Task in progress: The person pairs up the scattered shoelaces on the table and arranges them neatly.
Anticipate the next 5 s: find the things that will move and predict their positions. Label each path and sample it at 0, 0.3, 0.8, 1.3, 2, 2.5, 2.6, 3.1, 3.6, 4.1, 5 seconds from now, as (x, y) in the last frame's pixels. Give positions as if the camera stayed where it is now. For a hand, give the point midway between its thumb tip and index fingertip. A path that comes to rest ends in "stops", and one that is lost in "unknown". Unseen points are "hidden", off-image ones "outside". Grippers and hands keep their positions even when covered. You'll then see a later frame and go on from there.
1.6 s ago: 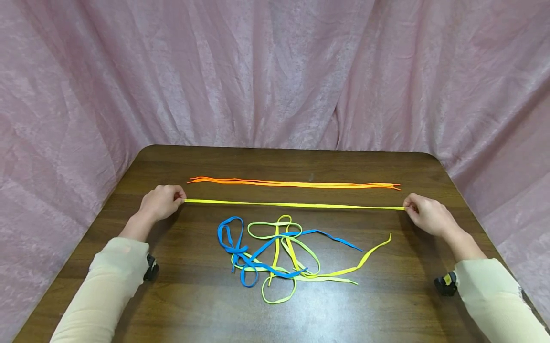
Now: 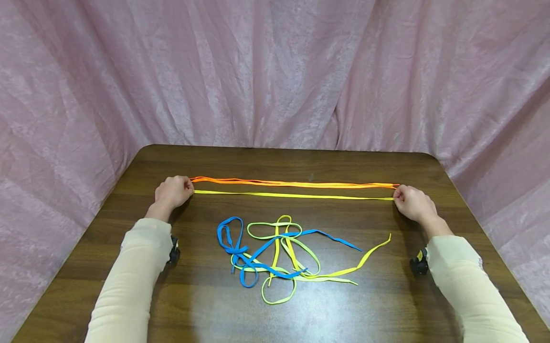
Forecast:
left hand: (189, 190) (188, 190) (190, 190) (190, 190) (202, 191) (227, 198) (230, 199) (250, 210) (274, 227) (300, 233) (327, 265)
right hand: (394, 199) (393, 199) (392, 199) (390, 201) (384, 211) (374, 235) (373, 239) (377, 245) (375, 239) (368, 227) (370, 219)

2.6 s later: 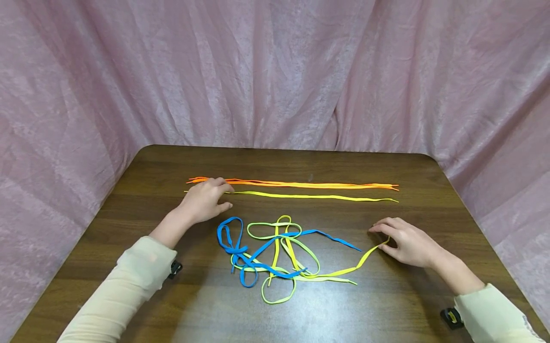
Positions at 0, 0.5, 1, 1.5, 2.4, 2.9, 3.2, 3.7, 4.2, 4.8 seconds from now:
yellow shoelace: (298, 267) (298, 267) (298, 267) (298, 266) (300, 270) (299, 269) (301, 269) (331, 262) (313, 259) (297, 245)
left hand: (230, 199) (250, 210) (274, 226) (300, 232) (326, 265) (322, 266) (323, 267) (322, 262) (305, 263) (278, 251)
right hand: (372, 238) (376, 245) (374, 239) (367, 226) (369, 218) (368, 218) (369, 220) (378, 224) (390, 220) (410, 217)

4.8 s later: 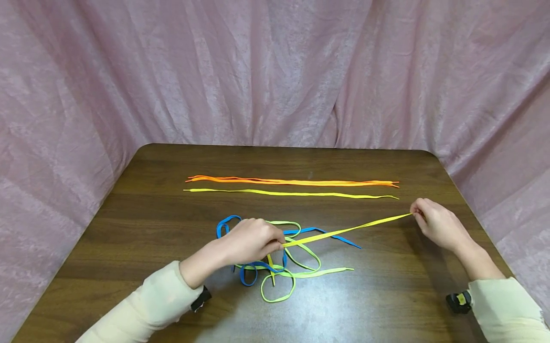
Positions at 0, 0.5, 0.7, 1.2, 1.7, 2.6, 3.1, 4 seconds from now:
yellow shoelace: (297, 243) (297, 229) (303, 225) (306, 215) (302, 212) (296, 209) (292, 207) (292, 196)
left hand: (277, 249) (251, 236) (240, 231) (209, 215) (190, 209) (176, 206) (177, 201) (182, 191)
right hand: (410, 214) (424, 215) (425, 216) (419, 215) (415, 215) (410, 213) (403, 210) (397, 199)

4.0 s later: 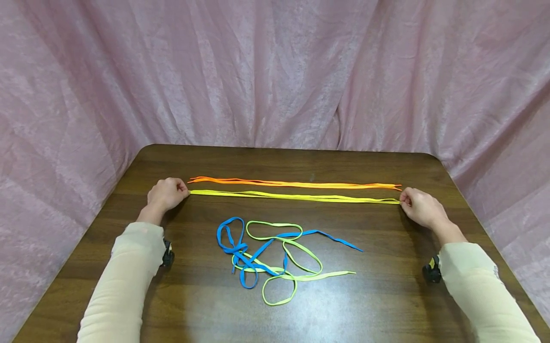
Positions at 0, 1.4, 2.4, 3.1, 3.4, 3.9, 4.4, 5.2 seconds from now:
left hand: (183, 192) (186, 191) (188, 192) (210, 199) (219, 205) (231, 214) (238, 218) (267, 226)
right hand: (399, 202) (393, 201) (387, 202) (368, 214) (360, 222) (346, 241) (350, 242) (350, 229)

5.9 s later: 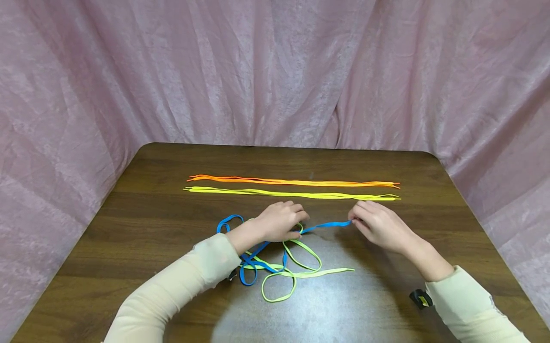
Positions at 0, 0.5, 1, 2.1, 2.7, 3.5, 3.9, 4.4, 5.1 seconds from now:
blue shoelace: (256, 252) (256, 253) (256, 253) (275, 230) (288, 226) (310, 220) (321, 218) (323, 218) (310, 212)
left hand: (301, 227) (309, 234) (301, 235) (266, 234) (253, 234) (239, 233) (231, 229) (211, 224) (192, 210)
right hand: (349, 221) (346, 214) (351, 214) (385, 212) (408, 211) (431, 206) (443, 209) (448, 215) (428, 214)

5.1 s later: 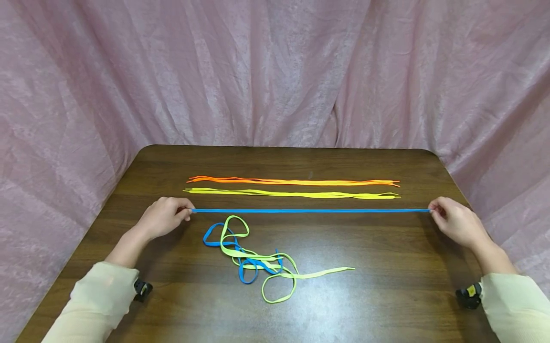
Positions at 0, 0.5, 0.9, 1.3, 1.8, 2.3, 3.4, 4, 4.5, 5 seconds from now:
blue shoelace: (309, 212) (300, 209) (296, 207) (293, 208) stops
left hand: (191, 211) (184, 208) (184, 203) (184, 202) (185, 201) (186, 201) (195, 202) (217, 215) (237, 234) (251, 246)
right hand: (428, 212) (413, 209) (403, 208) (397, 208) (397, 208) (395, 208) (372, 209) (335, 221) (307, 238) (283, 260)

